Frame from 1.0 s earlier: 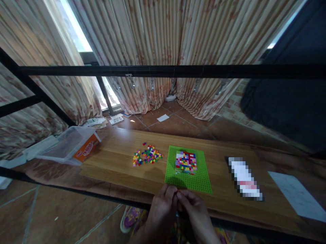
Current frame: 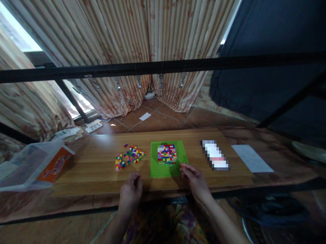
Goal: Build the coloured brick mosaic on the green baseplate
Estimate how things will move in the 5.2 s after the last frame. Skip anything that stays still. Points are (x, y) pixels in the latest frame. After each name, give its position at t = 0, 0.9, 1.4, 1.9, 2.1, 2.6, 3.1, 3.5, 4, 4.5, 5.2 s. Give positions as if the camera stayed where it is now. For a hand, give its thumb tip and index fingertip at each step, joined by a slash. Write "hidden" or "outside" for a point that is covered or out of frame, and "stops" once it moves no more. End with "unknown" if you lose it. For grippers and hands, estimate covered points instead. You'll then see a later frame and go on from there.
small red brick: (181, 166) (180, 162) (179, 163) (179, 161) (178, 160) (175, 159) (176, 159) (174, 158) (174, 157) hidden hidden
small red brick: hidden hidden hidden hidden hidden hidden hidden hidden (131, 171) (158, 177) (169, 174)
left hand: (140, 178)/(141, 178) (135, 174)/(135, 174) (135, 174)/(135, 174) (136, 174)/(135, 174) (136, 174)/(135, 174) (136, 175)/(136, 173) (136, 175)/(136, 174) (136, 175)/(136, 174) (134, 174)/(135, 174) (158, 176)/(158, 177) (169, 181)/(169, 182)
right hand: (182, 167)/(181, 165) (182, 162)/(182, 160) (182, 161)/(182, 159) (179, 162)/(180, 161) (178, 162)/(179, 160) (175, 160)/(175, 160) (177, 160)/(176, 159) (174, 158)/(176, 158) (174, 157)/(177, 158) (165, 178)/(164, 174) (171, 179)/(168, 175)

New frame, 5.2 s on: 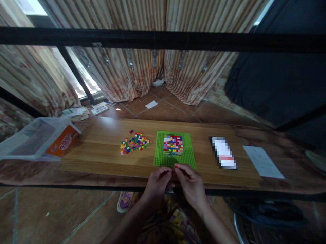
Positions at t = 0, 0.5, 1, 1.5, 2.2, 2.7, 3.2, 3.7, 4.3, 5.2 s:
small red brick: (175, 165) (185, 153) (182, 152) (181, 151) (184, 152) (183, 150) hidden hidden hidden hidden
left hand: (174, 173)/(173, 173) (159, 168)/(158, 167) (152, 162)/(151, 163) (152, 164)/(151, 164) (152, 164)/(151, 164) (151, 164)/(151, 164) (131, 148)/(126, 140) (134, 135)/(138, 132) (117, 137)/(125, 134) (116, 139)/(113, 137)
right hand: (176, 170)/(173, 166) (184, 154)/(184, 153) (183, 153)/(182, 152) (182, 151)/(184, 149) (185, 150)/(184, 150) (182, 151)/(184, 149) (187, 150)/(188, 149) (138, 137)/(141, 132) (145, 136)/(143, 133) (136, 161)/(135, 164)

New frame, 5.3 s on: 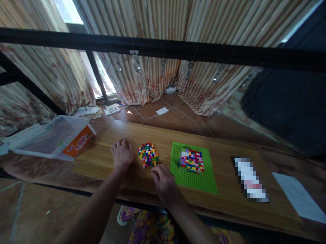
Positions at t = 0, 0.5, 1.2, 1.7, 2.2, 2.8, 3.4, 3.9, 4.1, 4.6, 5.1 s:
right hand: (152, 172)/(150, 175) (191, 146)/(184, 146) (183, 148)/(177, 147) (184, 148)/(178, 147) (184, 148)/(178, 147) (156, 171)/(154, 173) (154, 169)/(153, 171) (178, 164)/(173, 163) (192, 149)/(188, 150) (187, 148)/(181, 145) (187, 148)/(182, 143)

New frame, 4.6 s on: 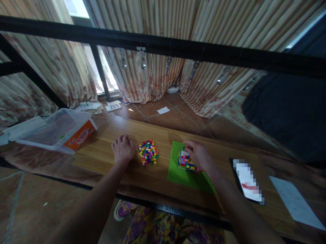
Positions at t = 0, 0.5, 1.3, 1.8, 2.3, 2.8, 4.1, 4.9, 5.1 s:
left hand: (131, 141)/(128, 138) (131, 141)/(128, 138) (131, 141)/(128, 138) (130, 141)/(128, 138) (130, 141)/(128, 138) (130, 141)/(127, 138) (183, 147)/(188, 149) (184, 148)/(188, 149) (182, 149)/(187, 146)
right hand: (187, 148)/(181, 145) (187, 147)/(182, 143) (186, 148)/(182, 145) (167, 162)/(163, 162) (157, 164)/(155, 167) (177, 169)/(171, 169) (187, 148)/(184, 148) (187, 148)/(184, 149) (190, 148)/(187, 144)

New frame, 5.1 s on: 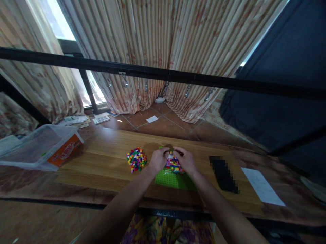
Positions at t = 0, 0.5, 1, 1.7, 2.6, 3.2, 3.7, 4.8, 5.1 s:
small green brick: hidden hidden hidden (145, 162) (166, 164) (177, 152) (174, 152) (181, 151) (177, 151)
left hand: (168, 153)/(172, 150) (167, 160)/(167, 156) (143, 161)/(143, 157) (117, 159)/(117, 155) stops
right hand: (174, 151)/(171, 149) (186, 161)/(185, 158) (179, 167)/(178, 160) (148, 165)/(143, 164) (167, 167)/(165, 165) (178, 153)/(174, 147) (177, 153)/(169, 144) (181, 150)/(182, 148) (179, 152)/(176, 151)

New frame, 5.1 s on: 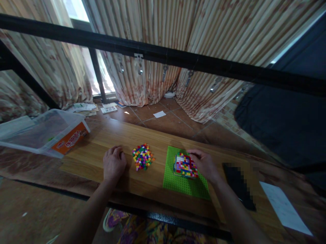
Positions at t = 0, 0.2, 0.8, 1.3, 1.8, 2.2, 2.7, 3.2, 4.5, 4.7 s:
small orange brick: hidden hidden hidden hidden hidden (153, 160) (152, 159) (160, 168) (185, 155) (185, 155)
right hand: (190, 154)/(186, 153) (189, 155)/(183, 153) (185, 155)/(179, 146) (184, 154)/(178, 147) (184, 156)/(178, 147) (182, 161)/(178, 156) (154, 160)/(151, 160) (162, 169)/(159, 172) (186, 156)/(184, 156) (186, 156)/(184, 156)

